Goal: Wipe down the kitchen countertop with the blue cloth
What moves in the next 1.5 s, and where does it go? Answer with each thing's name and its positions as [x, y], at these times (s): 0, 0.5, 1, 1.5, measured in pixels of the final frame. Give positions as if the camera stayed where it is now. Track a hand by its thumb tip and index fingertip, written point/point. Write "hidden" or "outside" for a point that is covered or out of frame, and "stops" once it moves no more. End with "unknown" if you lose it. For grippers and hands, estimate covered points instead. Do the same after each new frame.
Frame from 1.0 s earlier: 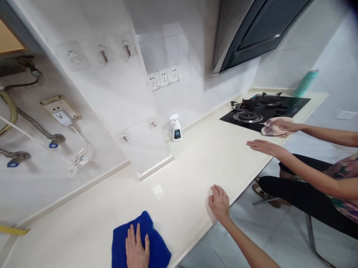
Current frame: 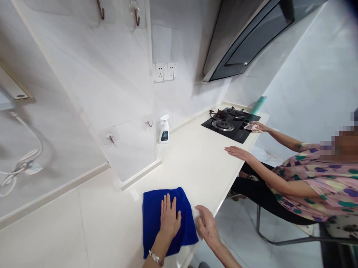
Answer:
blue cloth: [168, 221] [166, 220] [186, 205] [191, 203]
left hand: [175, 211]/[174, 197] [161, 224]/[161, 209] [183, 214]/[181, 200] [145, 211]/[138, 203]
right hand: [200, 218]/[195, 208] [173, 219]/[165, 204] [196, 200]/[189, 189] [180, 210]/[174, 195]

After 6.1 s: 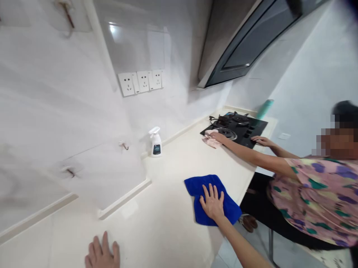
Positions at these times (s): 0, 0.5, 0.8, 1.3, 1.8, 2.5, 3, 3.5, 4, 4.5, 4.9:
blue cloth: [211, 199] [169, 205] [149, 243] [153, 252] [155, 258] outside [136, 239] [135, 227] [148, 250] outside outside
right hand: [202, 197]/[204, 186] [153, 210]/[157, 194] [133, 263]/[131, 234] [166, 249]/[158, 230] [186, 252]/[177, 241] [163, 249]/[153, 232] [148, 221]/[143, 206] [144, 209]/[143, 196] [159, 230]/[153, 215] outside/[129, 254] [173, 260]/[167, 244]

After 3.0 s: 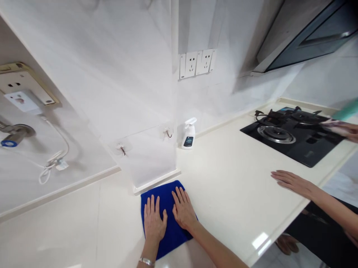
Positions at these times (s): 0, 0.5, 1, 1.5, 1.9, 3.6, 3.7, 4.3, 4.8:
blue cloth: [166, 218] [164, 207] [176, 231] [152, 261] [111, 263] [114, 197] [114, 199] [112, 226] [114, 256]
left hand: [162, 210]/[158, 196] [163, 202]/[159, 190] [170, 223]/[168, 208] [145, 256]/[141, 238] [102, 259]/[100, 241] [129, 183]/[126, 175] [128, 187]/[126, 178] [128, 210]/[124, 198] [131, 236]/[127, 221]
right hand: [177, 206]/[172, 191] [172, 194]/[172, 182] [187, 217]/[183, 202] [167, 246]/[159, 228] [202, 249]/[197, 233] unknown

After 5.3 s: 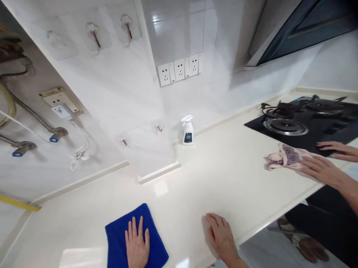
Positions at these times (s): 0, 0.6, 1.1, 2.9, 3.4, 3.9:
blue cloth: [134, 242] [134, 226] [100, 265] [125, 183] [124, 204] [131, 231]
left hand: [145, 231]/[140, 218] [144, 210]/[140, 200] [111, 246]/[109, 233] [135, 172]/[134, 167] [134, 194]/[133, 185] [136, 223]/[137, 211]

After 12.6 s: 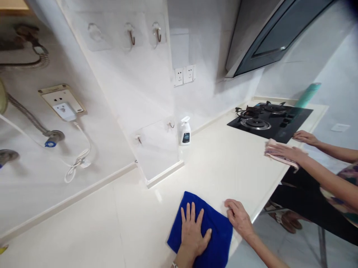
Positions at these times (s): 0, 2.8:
blue cloth: [200, 232] [127, 203]
left hand: [208, 233]/[203, 209] [131, 192]/[125, 187]

